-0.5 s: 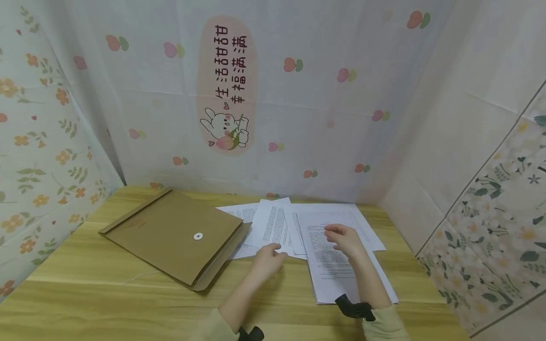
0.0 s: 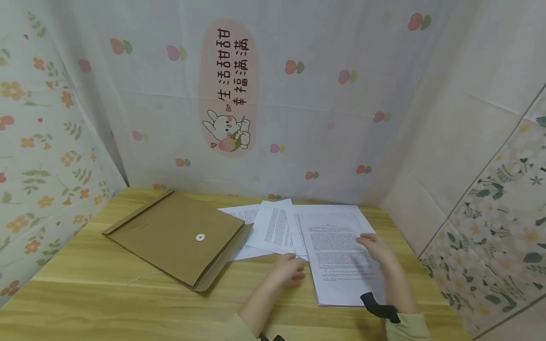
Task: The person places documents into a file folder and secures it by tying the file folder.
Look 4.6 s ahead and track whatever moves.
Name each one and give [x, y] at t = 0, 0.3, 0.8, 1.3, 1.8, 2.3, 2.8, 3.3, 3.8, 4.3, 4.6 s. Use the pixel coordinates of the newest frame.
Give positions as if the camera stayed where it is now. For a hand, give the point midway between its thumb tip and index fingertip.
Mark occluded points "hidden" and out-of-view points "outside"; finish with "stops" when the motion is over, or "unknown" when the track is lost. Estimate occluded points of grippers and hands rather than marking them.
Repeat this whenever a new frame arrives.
thick stack of printed pages: [345, 260] [345, 260] [337, 260] [336, 252] [324, 251] [299, 236] [265, 217] [256, 219] [269, 240] [278, 253] [281, 257]
left hand: [302, 260] [310, 263] [312, 272] [310, 265] [302, 246] [275, 232] [246, 226] [225, 228] [213, 238] [217, 250] [218, 262]
right hand: [363, 238] [375, 244] [371, 252] [370, 241] [358, 229] [340, 234] [323, 234] [305, 244] [322, 254] [329, 260] [332, 264]

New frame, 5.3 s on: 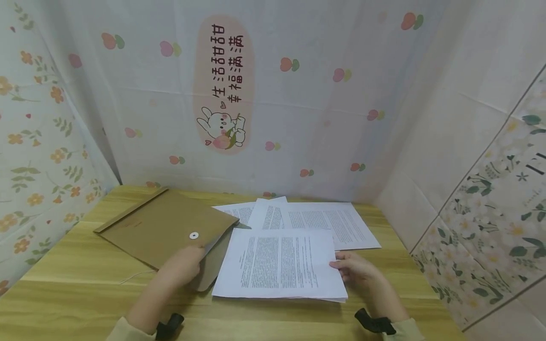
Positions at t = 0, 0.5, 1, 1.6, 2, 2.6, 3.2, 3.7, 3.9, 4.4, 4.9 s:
thick stack of printed pages: [280, 262] [281, 258] [281, 250] [275, 243] [270, 247] [265, 243] [244, 247] [233, 249] [228, 248] stops
left hand: [200, 262] [205, 265] [209, 266] [214, 266] stops
right hand: [330, 266] [330, 262] [332, 255] [328, 251] [319, 257] [311, 256] [288, 252] [273, 251] [264, 250] [251, 245] [241, 241]

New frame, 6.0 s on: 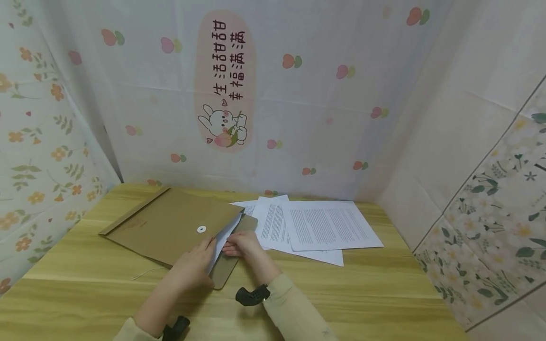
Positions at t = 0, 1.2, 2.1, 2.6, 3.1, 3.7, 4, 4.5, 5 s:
thin set of printed pages: [331, 224] [331, 224] [331, 224] [331, 224] [331, 224] [330, 225] [328, 225] [319, 229] [317, 216]
left hand: [216, 263] [221, 265] [262, 243] [278, 231] [281, 229] [285, 228] [286, 231] [287, 242] [290, 231]
right hand: [228, 241] [233, 242] [297, 230] [337, 227] [364, 232] [375, 236] [376, 237] [378, 237] [361, 231]

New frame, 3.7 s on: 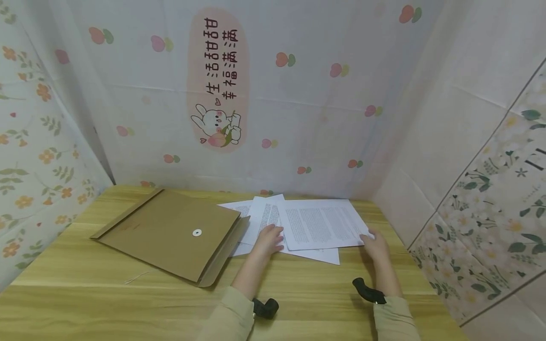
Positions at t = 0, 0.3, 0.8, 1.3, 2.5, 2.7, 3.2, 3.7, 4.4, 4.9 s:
thin set of printed pages: [326, 224] [323, 224] [315, 228] [313, 215] [302, 221] [290, 237] [261, 216] [254, 204] [275, 227] [278, 248]
left hand: [281, 228] [282, 231] [283, 242] [285, 231] [262, 228] [264, 231] [238, 209] [232, 207] [215, 225] [217, 253]
right hand: [370, 234] [372, 235] [373, 235] [356, 229] [327, 223] [316, 231] [304, 236] [298, 230] [318, 239] [323, 251]

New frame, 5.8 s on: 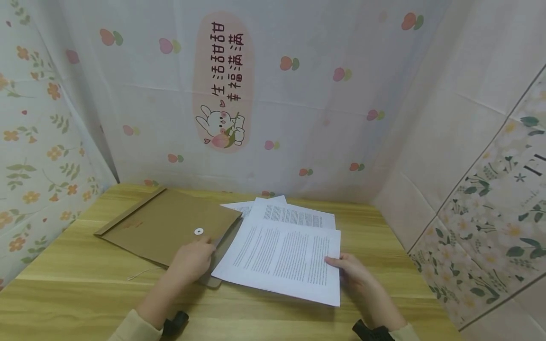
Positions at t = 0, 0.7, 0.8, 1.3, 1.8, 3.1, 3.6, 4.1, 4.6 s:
thin set of printed pages: [282, 257] [277, 254] [278, 252] [276, 246] [265, 254] [237, 243] [227, 243] [225, 241] [225, 232]
right hand: [325, 260] [321, 258] [321, 258] [315, 258] [300, 273] [272, 243] [255, 240] [238, 241] [230, 236]

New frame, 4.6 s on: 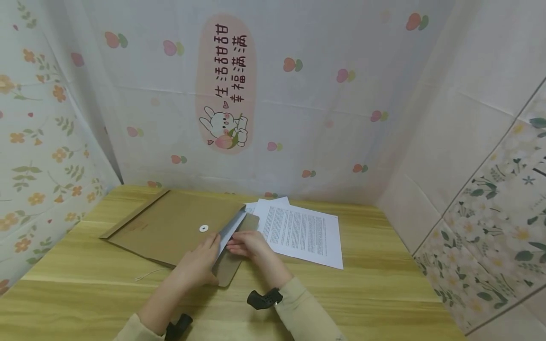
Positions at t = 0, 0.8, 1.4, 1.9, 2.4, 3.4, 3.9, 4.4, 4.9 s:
printed document with dense text: [299, 231] [299, 231] [299, 231] [299, 231] [299, 231] [301, 231] [299, 235] [301, 238] [308, 239]
left hand: [221, 261] [222, 263] [228, 267] [248, 258] [267, 250] [264, 237] [260, 236] [260, 237] [260, 241]
right hand: [233, 237] [231, 241] [246, 243] [271, 236] [303, 233] [344, 236] [348, 237] [344, 240] [351, 237]

